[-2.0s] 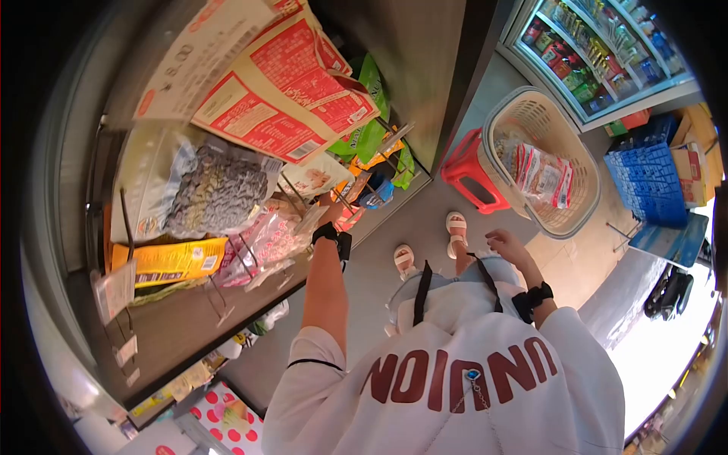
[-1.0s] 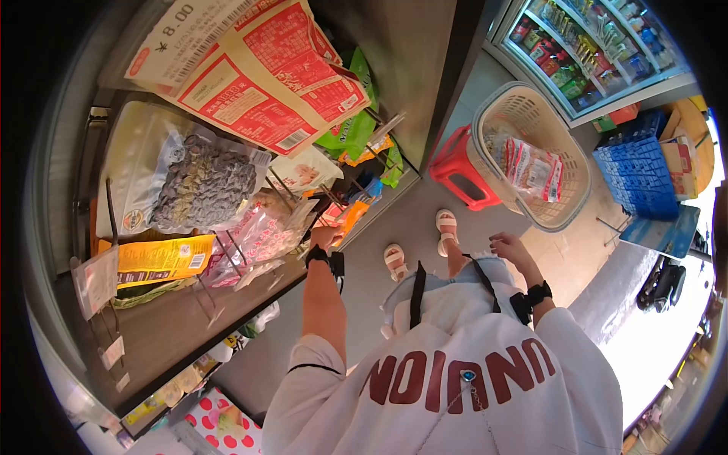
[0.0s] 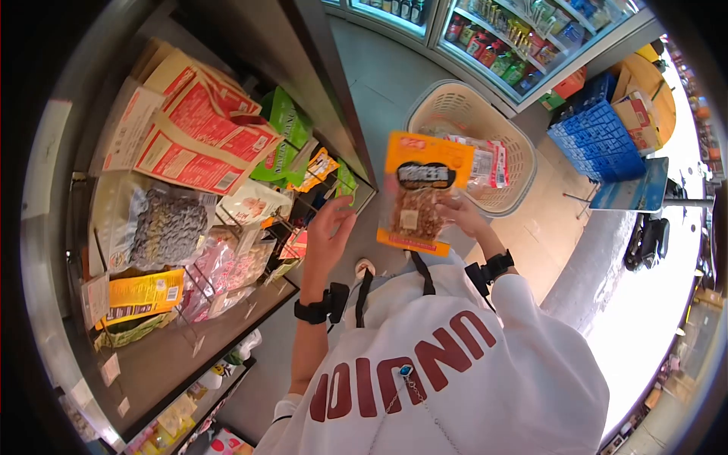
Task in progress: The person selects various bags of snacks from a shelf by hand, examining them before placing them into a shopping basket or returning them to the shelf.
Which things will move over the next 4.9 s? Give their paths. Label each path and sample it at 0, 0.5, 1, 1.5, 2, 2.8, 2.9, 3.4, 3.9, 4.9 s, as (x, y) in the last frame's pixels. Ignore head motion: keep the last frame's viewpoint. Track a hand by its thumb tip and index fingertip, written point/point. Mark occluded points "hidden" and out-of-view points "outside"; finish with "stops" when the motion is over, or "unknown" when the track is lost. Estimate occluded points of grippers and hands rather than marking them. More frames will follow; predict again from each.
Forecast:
orange peanut snack bag: (423, 193) (485, 162) (489, 166) stops
orange peanut snack bag: hidden hidden hidden hidden hidden hidden hidden (287, 211) (300, 235) (411, 215)
left hand: (352, 218)/(350, 203) (365, 248)/(362, 233) (350, 264)/(344, 250) (349, 276)/(341, 263) (357, 277)/(349, 266) (282, 222)/(272, 218) (283, 218)/(275, 214) (283, 221)/(282, 226) (292, 252)/(289, 249) (385, 233)/(383, 229)
right hand: (440, 205)/(437, 201) (486, 183)/(480, 182) (443, 200)/(438, 196) (417, 231)/(414, 233) (423, 223)/(420, 225) (408, 208)/(402, 208) (409, 210)/(404, 209) (423, 214)/(418, 213) (418, 209)/(413, 208) (417, 220)/(409, 207)

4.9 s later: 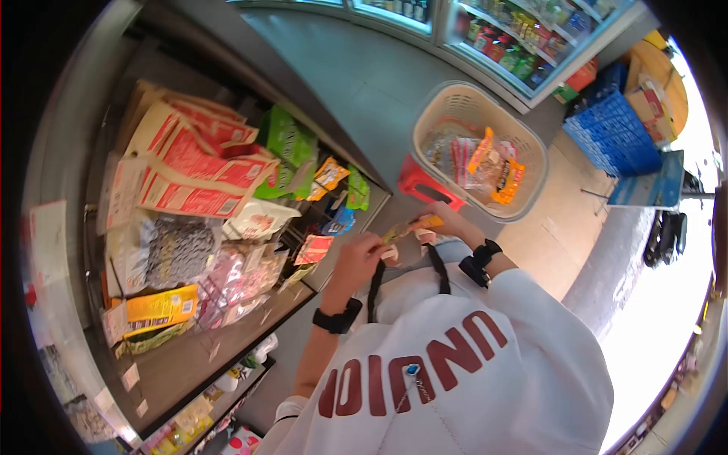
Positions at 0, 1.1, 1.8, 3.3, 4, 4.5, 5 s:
orange peanut snack bag: (414, 226) (484, 161) stops
yellow snack bag: (329, 179) (329, 179) (329, 176) (447, 185) (450, 140) stops
left hand: (383, 248)/(382, 245) (362, 246)/(356, 232) (312, 199)/(300, 196) (403, 175)/(392, 155) (367, 241)/(351, 227) (314, 202)/(307, 200) (318, 205)/(312, 194)
right hand: (421, 231)/(412, 218) (469, 188)/(466, 184) (465, 212)/(461, 208) (468, 199)/(463, 183) (476, 149)/(484, 137) (451, 216)/(446, 209) (464, 224)/(462, 220)

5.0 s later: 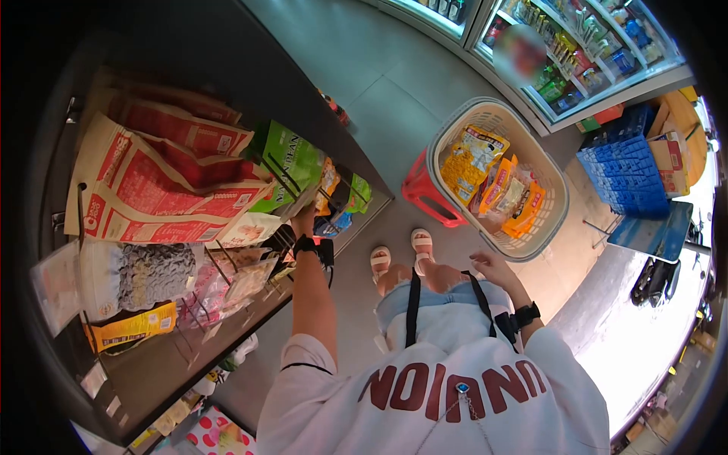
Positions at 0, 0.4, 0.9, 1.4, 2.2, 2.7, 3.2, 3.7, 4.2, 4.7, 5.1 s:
orange peanut snack bag: (502, 190) (502, 190) (502, 190) (502, 190) (504, 194) (507, 193) (470, 228) (387, 276) (357, 286) (360, 276) (354, 259)
yellow snack bag: (326, 184) (362, 239) (450, 250) (490, 166) (471, 158) stops
left hand: (316, 210)/(311, 198) (344, 243)/(336, 247) (417, 262)/(411, 261) (410, 257)/(400, 228) (400, 263)/(391, 237) (403, 275)/(395, 250) (462, 269)/(454, 231) (360, 311)/(360, 308) (317, 316)/(305, 298) (344, 289)/(341, 285) (342, 270)/(339, 268)
right hand: (475, 263)/(472, 257) (467, 256)/(464, 249) (464, 258)/(460, 231) (501, 174)/(502, 163) (508, 199)/(522, 177) (523, 193)/(520, 184) (492, 242)/(485, 235) (426, 252)/(446, 218) (370, 298)/(366, 291) (368, 229)/(357, 212) (349, 215)/(345, 202)

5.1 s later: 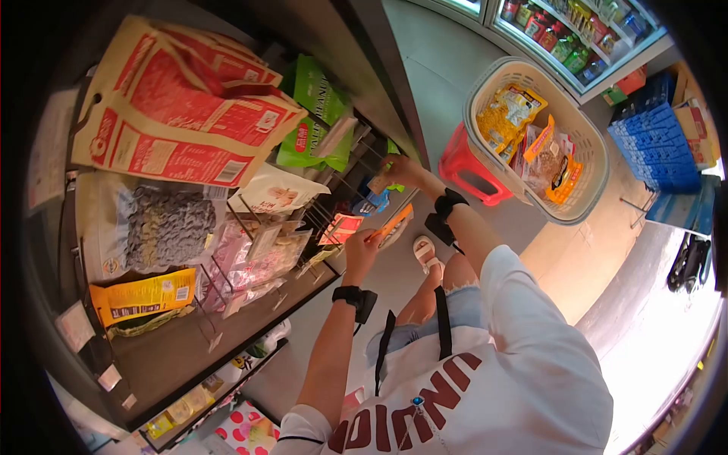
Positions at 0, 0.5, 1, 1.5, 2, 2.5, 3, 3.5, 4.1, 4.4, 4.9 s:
orange peanut snack bag: (394, 226) (391, 194) (389, 188) (394, 188) (397, 189) (396, 187) (397, 183) (408, 196) (399, 184) (406, 187) (402, 177)
left hand: (381, 236)/(378, 235) (381, 193)/(379, 201) (372, 183)/(369, 184) (375, 186)/(370, 186) (377, 179)/(371, 182) (374, 180)/(367, 180) (379, 173)/(373, 177) (389, 194)/(389, 194) (377, 176)/(375, 178) stops
right hand: (386, 177)/(381, 165) (390, 154)/(386, 162) (394, 150)/(391, 164) (394, 150)/(390, 162) (395, 150)/(392, 162) (397, 145)/(390, 161) (406, 141)/(394, 161) (407, 140)/(394, 164) (406, 143)/(391, 163) (405, 144)/(391, 163) (401, 146)/(389, 167)

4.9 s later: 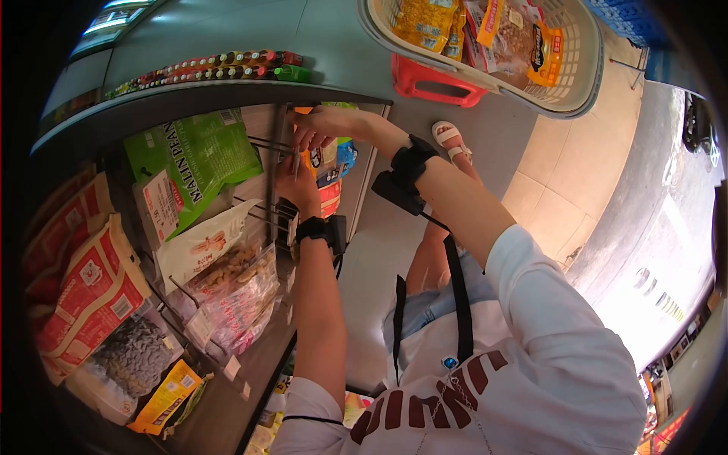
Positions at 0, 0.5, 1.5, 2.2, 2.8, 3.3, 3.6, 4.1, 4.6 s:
orange peanut snack bag: (520, 41) (520, 41) (520, 27) (524, 38) (414, 200) (369, 209) (345, 193) (332, 186) (315, 145)
orange peanut snack bag: (315, 151) (295, 133) (251, 143) stops
left hand: (300, 155)/(296, 155) (280, 150)/(281, 151) (349, 213)/(342, 201) (405, 218)/(402, 206) (330, 191)/(371, 180) (350, 241)/(341, 222) (323, 234)/(321, 226) (318, 216)/(317, 211) (299, 176)/(297, 170)
right hand: (290, 116)/(298, 145) (292, 116)/(296, 146) (500, 40)/(508, 32) (531, 41)/(541, 27) (470, 239)/(424, 238) (342, 173)/(342, 154) (338, 178)/(341, 176) (313, 147)/(304, 131) (314, 149)/(311, 145)

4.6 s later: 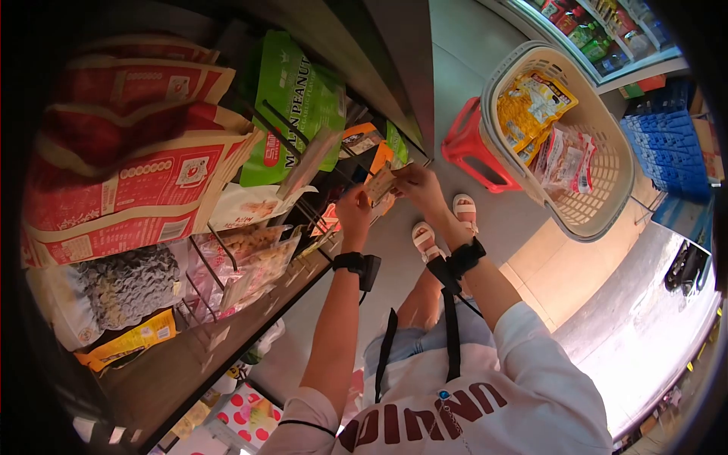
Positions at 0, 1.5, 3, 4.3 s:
orange peanut snack bag: (379, 171) (365, 151) stops
yellow snack bag: (533, 109) (533, 109) (383, 278) (344, 265)
left hand: (364, 192)/(364, 186) (386, 218)/(384, 210) (348, 278)/(333, 262) (329, 256)/(329, 257)
right hand: (398, 180)/(395, 175) (500, 177)/(504, 164) (423, 282)/(422, 275) (334, 237)/(338, 230)

